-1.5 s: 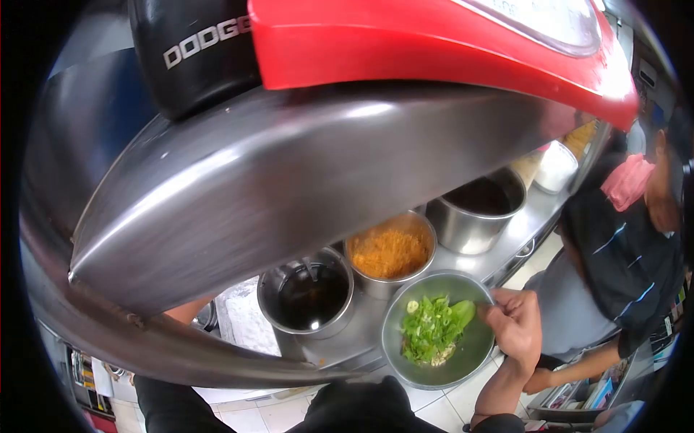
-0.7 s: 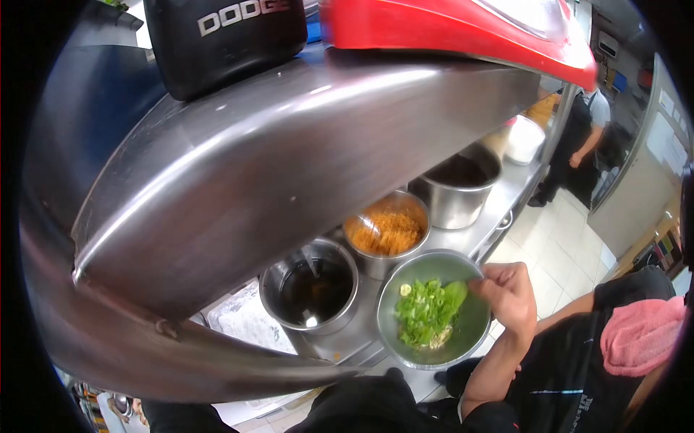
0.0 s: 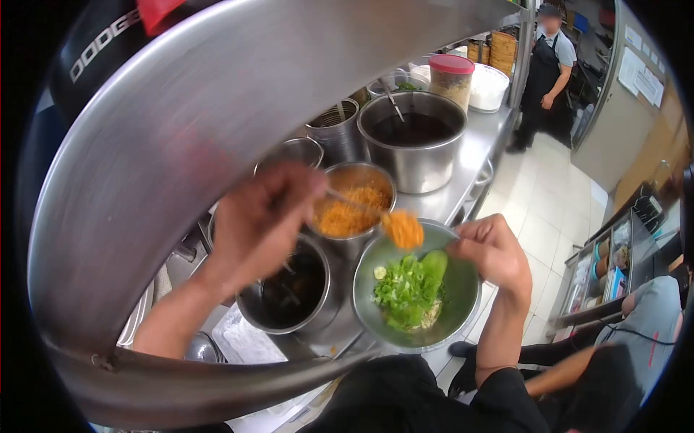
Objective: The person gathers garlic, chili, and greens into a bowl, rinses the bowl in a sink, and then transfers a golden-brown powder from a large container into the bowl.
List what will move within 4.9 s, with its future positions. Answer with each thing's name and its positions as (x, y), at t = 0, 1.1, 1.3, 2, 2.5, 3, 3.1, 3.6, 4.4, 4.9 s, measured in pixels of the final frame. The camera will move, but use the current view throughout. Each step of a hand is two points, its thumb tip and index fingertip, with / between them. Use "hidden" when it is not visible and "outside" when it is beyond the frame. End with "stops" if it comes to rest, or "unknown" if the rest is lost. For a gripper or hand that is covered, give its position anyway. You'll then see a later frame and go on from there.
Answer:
steel bowl of chopped greens: (416, 285) (415, 292) (412, 298) (405, 312) (358, 404) (279, 430) outside outside outside outside
steel pot of golden fried garlic: (352, 206) (352, 206) (352, 206) (352, 206) (449, 139) (304, 369) (264, 383) (217, 401) (209, 400) (209, 400)
metal spoon: (371, 211) (313, 216) (313, 216) (313, 216) (297, 309) (290, 375) (250, 397) (206, 404) (205, 385) hidden
left hand: (317, 184)/(314, 198) (175, 236)/(178, 235) (201, 401)/(203, 398) (384, 344)/(383, 352) (368, 428)/(364, 425) outside outside outside outside outside
right hand: (455, 245)/(458, 258) (443, 250)/(437, 255) (437, 255)/(430, 258) (403, 148)/(405, 127) (469, 142)/(475, 135) (351, 361)/(342, 348) (299, 381)/(292, 372) (239, 405)/(233, 398) (191, 284)/(191, 282) (184, 271)/(185, 272)

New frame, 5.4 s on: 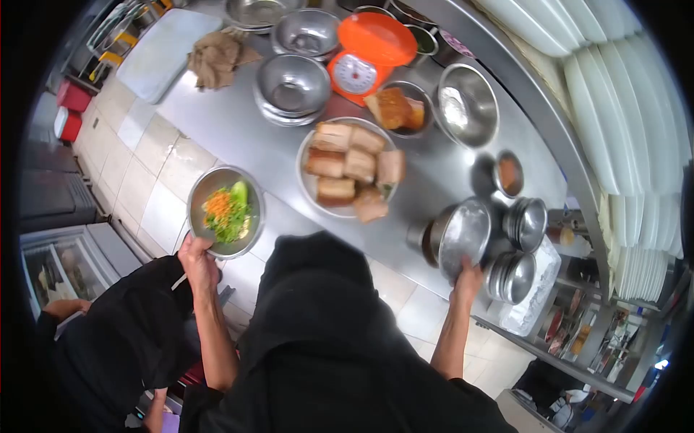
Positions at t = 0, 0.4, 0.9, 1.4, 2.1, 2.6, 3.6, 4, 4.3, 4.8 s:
steel bowl of chopped greens: (226, 211) (238, 210) (183, 151) (175, 83) (194, 42) (194, 42) (194, 42) (194, 42) (191, 45) (185, 28)
empty steel mixing bowl: (464, 238) (483, 235) (506, 221) (266, 106) (236, 112) (238, 127) (287, 128) (287, 126) (298, 115) (309, 142)
white square dish: hidden hidden hidden hidden outside hidden (183, 22) (186, 28) (185, 31) hidden
left hand: (208, 241)/(209, 228) (215, 239)/(216, 237) (166, 176)/(166, 178) (159, 98)/(159, 99) (167, 5)/(167, 11) unknown
right hand: (468, 260)/(470, 258) (470, 253)/(474, 248) (491, 242)/(493, 229) (259, 94)/(265, 87) (219, 105)/(231, 102) (206, 124)/(220, 128) (262, 119)/(278, 126) (276, 110)/(282, 120) (269, 101)/(282, 112) (267, 131)/(284, 141)

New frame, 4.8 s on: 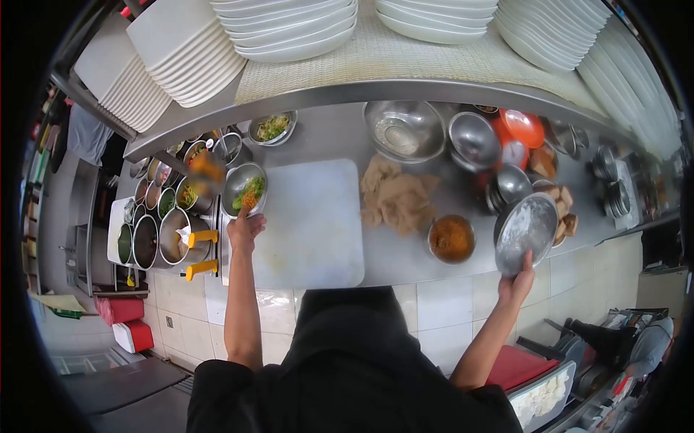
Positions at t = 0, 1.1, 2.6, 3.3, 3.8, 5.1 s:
steel bowl of chopped greens: (245, 191) (196, 222) hidden hidden hidden hidden
steel pot of golden fried garlic: (451, 239) (293, 296) (102, 277) hidden hidden hidden
empty steel mixing bowl: (527, 234) (378, 216) (75, 223) (87, 204) (81, 247) (85, 246)
left hand: (247, 208)/(251, 210) (263, 301)/(257, 303) (104, 286)/(104, 288) (96, 265)/(98, 264) (92, 289)/(93, 289) (85, 257)/(85, 259)
right hand: (531, 251)/(524, 246) (373, 241)/(386, 225) (81, 232)/(81, 231) (89, 212)/(92, 208) (81, 245)/(83, 243) (86, 241)/(87, 241)

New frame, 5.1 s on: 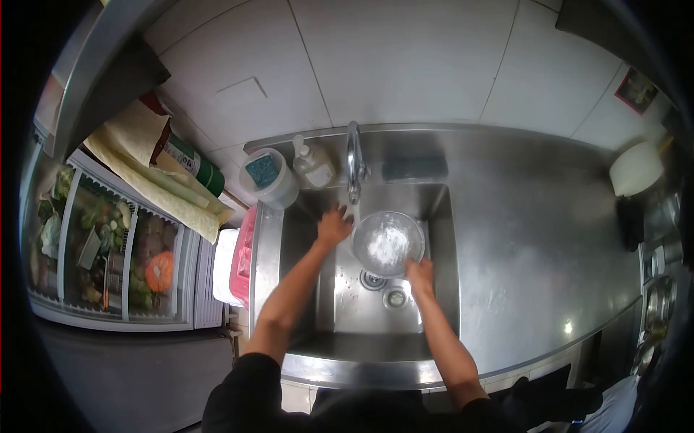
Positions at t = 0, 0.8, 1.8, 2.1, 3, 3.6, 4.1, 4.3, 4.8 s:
empty steel mixing bowl: (388, 244) (360, 243) (366, 217) (363, 225) (379, 233) (364, 227) (365, 228) (356, 236) (357, 259)
left hand: (349, 219)/(344, 207) (344, 245)/(343, 251) (349, 216)/(368, 216) (349, 238)/(350, 236) (354, 231)/(352, 217) (350, 204)/(359, 211) (347, 239)/(350, 242) (341, 254)/(342, 255) (348, 280)/(349, 286)
right hand: (407, 260)/(407, 254) (372, 234)/(376, 220) (362, 220)/(363, 221) (359, 265)/(353, 245) (363, 262)/(355, 249) (377, 224)/(376, 239) (353, 267)/(358, 251) (363, 250)/(367, 242) (342, 190)/(344, 185)

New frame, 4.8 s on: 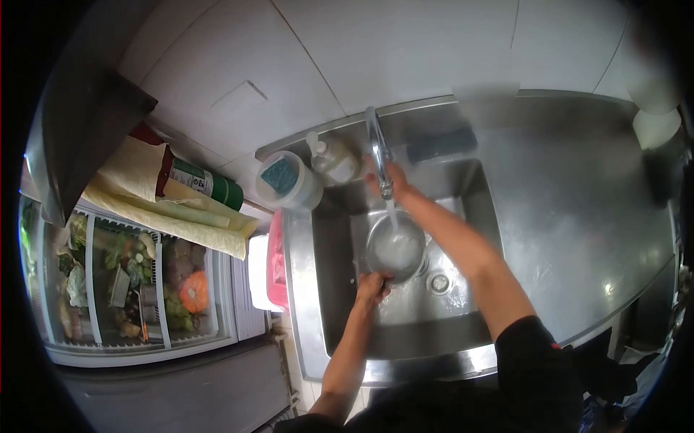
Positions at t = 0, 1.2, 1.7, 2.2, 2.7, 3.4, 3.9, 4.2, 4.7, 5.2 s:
empty steel mixing bowl: (395, 248) (479, 298) (550, 364) (515, 344) (449, 294) (427, 219) (398, 237) (403, 216) (423, 212) (397, 242)
faucet handle: (384, 165) (392, 176) (392, 176) (392, 176) (392, 176) (388, 160) stops
left hand: (388, 272)/(389, 278) (455, 318)/(455, 309) (524, 368)/(531, 351) (492, 356)/(503, 343) (404, 253)/(397, 249) (365, 164)/(385, 176) (375, 234)/(375, 222) (403, 203)/(398, 197) (400, 218)/(412, 218) (380, 257)/(384, 258)
right hand: (366, 177)/(368, 170) (526, 385)/(523, 386) (518, 398)/(539, 381) (491, 369)/(498, 352) (427, 320)/(434, 315) (415, 256)/(406, 237) (415, 256)/(403, 238) (396, 239)/(401, 240) (397, 228)/(401, 222) (402, 207)/(395, 184)

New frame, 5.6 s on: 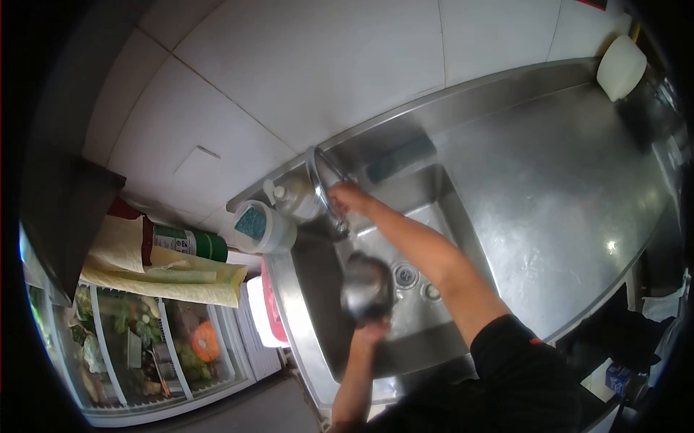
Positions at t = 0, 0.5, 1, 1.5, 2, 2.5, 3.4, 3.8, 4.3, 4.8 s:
empty steel mixing bowl: (367, 288) (359, 309) (401, 314) outside outside outside hidden hidden hidden hidden
left hand: (367, 304)/(387, 302) (361, 329)/(371, 338) (403, 335)/(406, 337) outside outside outside (565, 372)/(565, 356) (634, 277)/(629, 263) (624, 267)/(615, 257) unknown
right hand: (326, 200)/(326, 198) (431, 267)/(433, 272) (457, 400)/(471, 389) outside outside outside unknown

